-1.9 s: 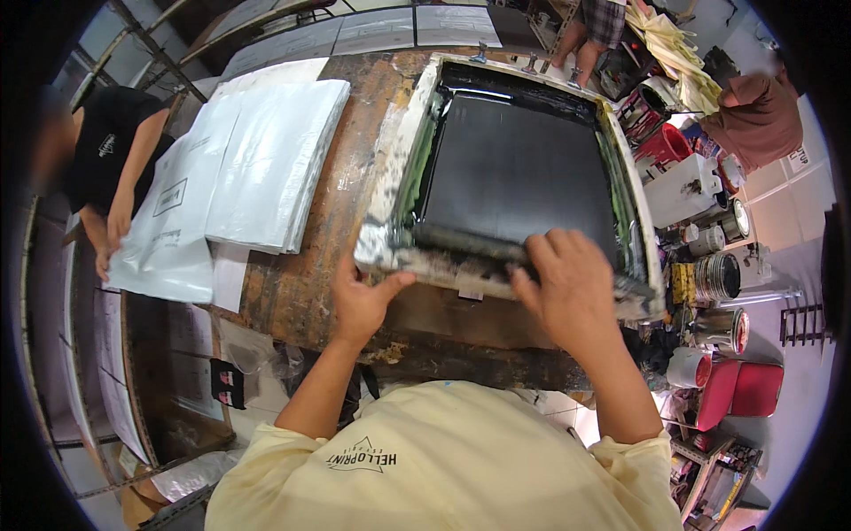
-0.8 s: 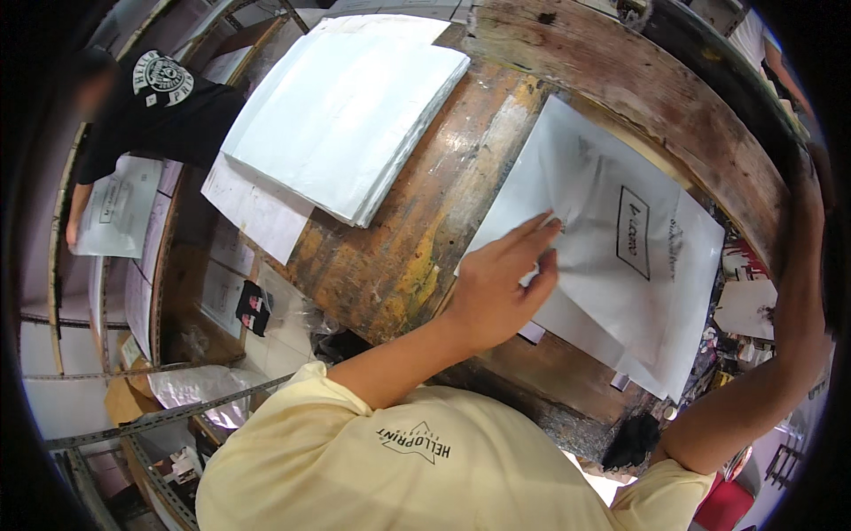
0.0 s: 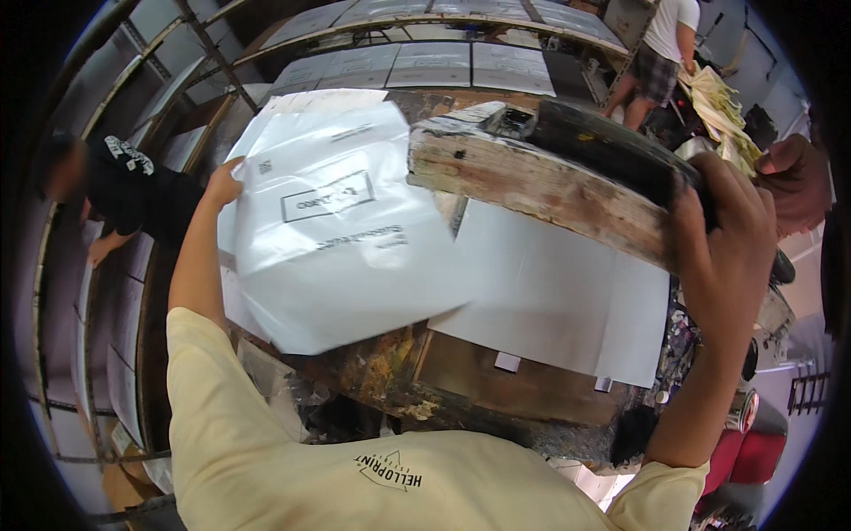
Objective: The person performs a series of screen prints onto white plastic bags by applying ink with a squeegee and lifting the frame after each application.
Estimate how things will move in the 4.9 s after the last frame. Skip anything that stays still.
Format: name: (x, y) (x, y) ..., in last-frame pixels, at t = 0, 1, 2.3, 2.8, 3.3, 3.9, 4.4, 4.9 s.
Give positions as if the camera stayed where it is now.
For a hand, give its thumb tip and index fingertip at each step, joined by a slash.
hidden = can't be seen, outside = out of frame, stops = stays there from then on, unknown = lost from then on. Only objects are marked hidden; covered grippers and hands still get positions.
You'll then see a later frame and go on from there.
wooden screen printing frame: (585, 179) (553, 268) (582, 274) (594, 224) (588, 152) (614, 199) (613, 173) (593, 170)
black ink-stained squeegee: (658, 170) (558, 301) (574, 356) (657, 194) (669, 186) (683, 175) (680, 149) (668, 143)
white plastic bag: (343, 223) (187, 400) (187, 400) (187, 400) (187, 400) (187, 400) hidden hidden
white plastic bag: (556, 292) (556, 292) (556, 292) (556, 292) (569, 271) (572, 283) (604, 285) (490, 261)
left hand: (239, 184)/(243, 152) (439, 370)/(416, 320) (447, 336)/(418, 293) (490, 376)/(453, 316) (507, 350)/(482, 301) (445, 300)/(439, 294) (507, 241)/(499, 249) (312, 194)/(309, 202)
right hand: (682, 187)/(702, 165) (536, 318)/(546, 288) (545, 357)/(569, 342) (664, 200)/(683, 199) (707, 155)/(715, 177) (690, 168)/(705, 195) (682, 150)/(700, 181) (685, 161)/(698, 136)

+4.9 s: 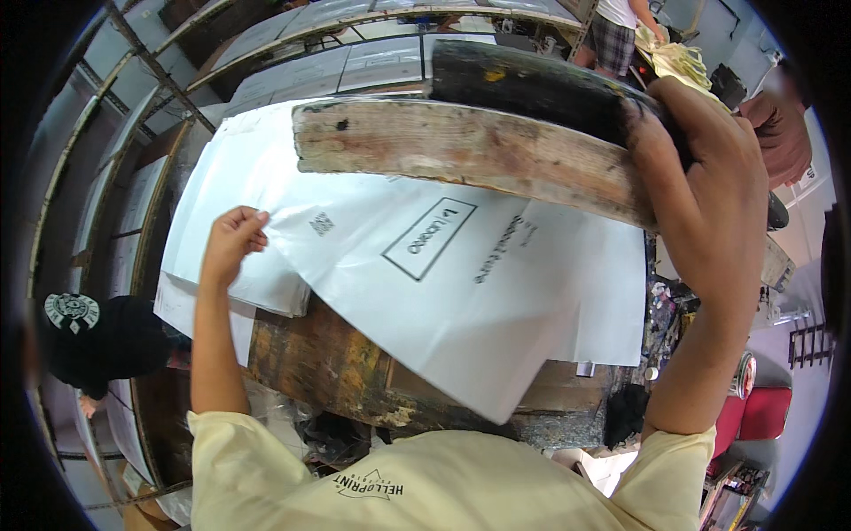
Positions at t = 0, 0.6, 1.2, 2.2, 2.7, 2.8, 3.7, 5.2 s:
wooden screen printing frame: (525, 153) (525, 159) (526, 253) (516, 248) (527, 250) (533, 256) (565, 120) (517, 247)
black ink-stained squeegee: (612, 109) (620, 139) (538, 338) (537, 153) (523, 342) (526, 344) hidden (516, 350)
white plastic bag: (445, 259) (308, 220) (232, 425) (232, 425) (232, 425) (232, 425) (232, 425) hidden
white plastic bag: (605, 305) (605, 305) hidden hidden hidden hidden (547, 254) (284, 234)
left hand: (263, 215)/(261, 223) (207, 161)/(192, 160) (431, 359)/(393, 306) (423, 383)/(378, 317) (422, 367)/(382, 310) (421, 358)/(388, 313) (473, 300)/(454, 265) (423, 370)/(388, 307)
right hand: (632, 126)/(648, 97) (638, 153)/(659, 131) (525, 351)/(539, 330) (517, 155)/(531, 146) (500, 354)/(519, 337) (502, 356)/(522, 338) (617, 125)/(638, 103) (503, 373)/(507, 345)

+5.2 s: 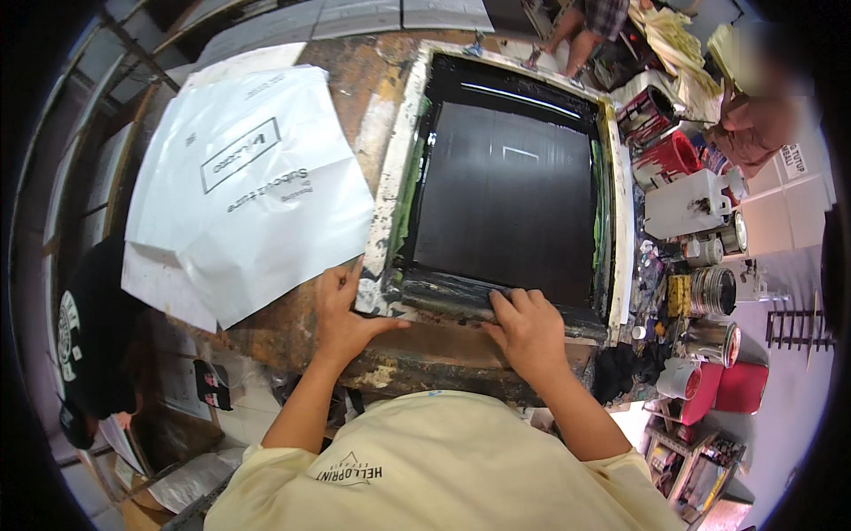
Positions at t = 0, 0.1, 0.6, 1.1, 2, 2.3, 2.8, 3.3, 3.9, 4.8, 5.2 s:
wooden screen printing frame: (503, 192) (502, 188) (505, 192) (511, 191) (553, 99) (556, 42) (555, 85) (610, 116) (509, 194) (505, 188) (527, 197)
black ink-stained squeegee: (503, 303) (503, 287) (530, 96) (524, 240) (639, 55) (632, 13) (649, 65) (669, 126) (496, 300) (524, 144) (526, 293)
white plastic bag: hidden hidden hidden hidden (511, 218) (530, 203) (365, 208) (248, 181) stops
left hand: (403, 325)/(363, 258) (401, 332)/(361, 265) (405, 343)/(350, 269) (406, 320)/(353, 260) (450, 321)/(403, 264) (443, 249)/(433, 210) (204, 198)/(204, 161) (287, 159)/(248, 94) (404, 325)/(362, 264) (403, 331)/(351, 263) (404, 301)/(350, 243)
right hand: (488, 327)/(493, 296) (493, 306)/(496, 271) (508, 98)/(523, 92) (497, 246)/(517, 231) (662, 72)/(676, 85) (672, 33)/(683, 40) (665, 77)/(677, 69) (633, 116)/(664, 58) (483, 318)/(489, 287) (500, 144)/(518, 134) (497, 299)/(523, 284)

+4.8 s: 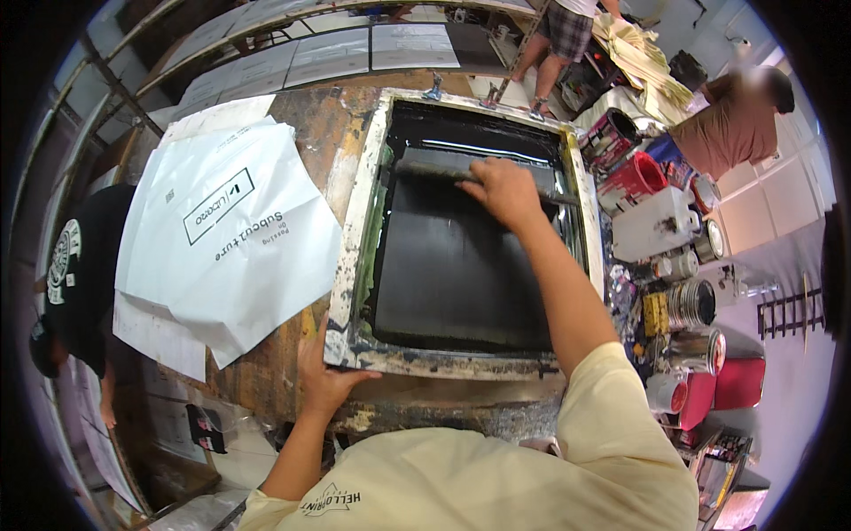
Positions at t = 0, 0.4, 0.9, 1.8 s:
wooden screen printing frame: (468, 232) (483, 244) (466, 203) (472, 93)
black ink-stained squeegee: (485, 186) (488, 336) (543, 150) (563, 54)
white plastic bag: (475, 290) (475, 290) (475, 290) (470, 247)
left hand: (380, 376)/(326, 315) (375, 350)/(321, 298) (417, 363)/(365, 306) (353, 280)/(339, 244)
right hand: (462, 188)/(479, 177) (460, 344)/(484, 328) (555, 160)/(578, 136) (585, 68)/(608, 58)

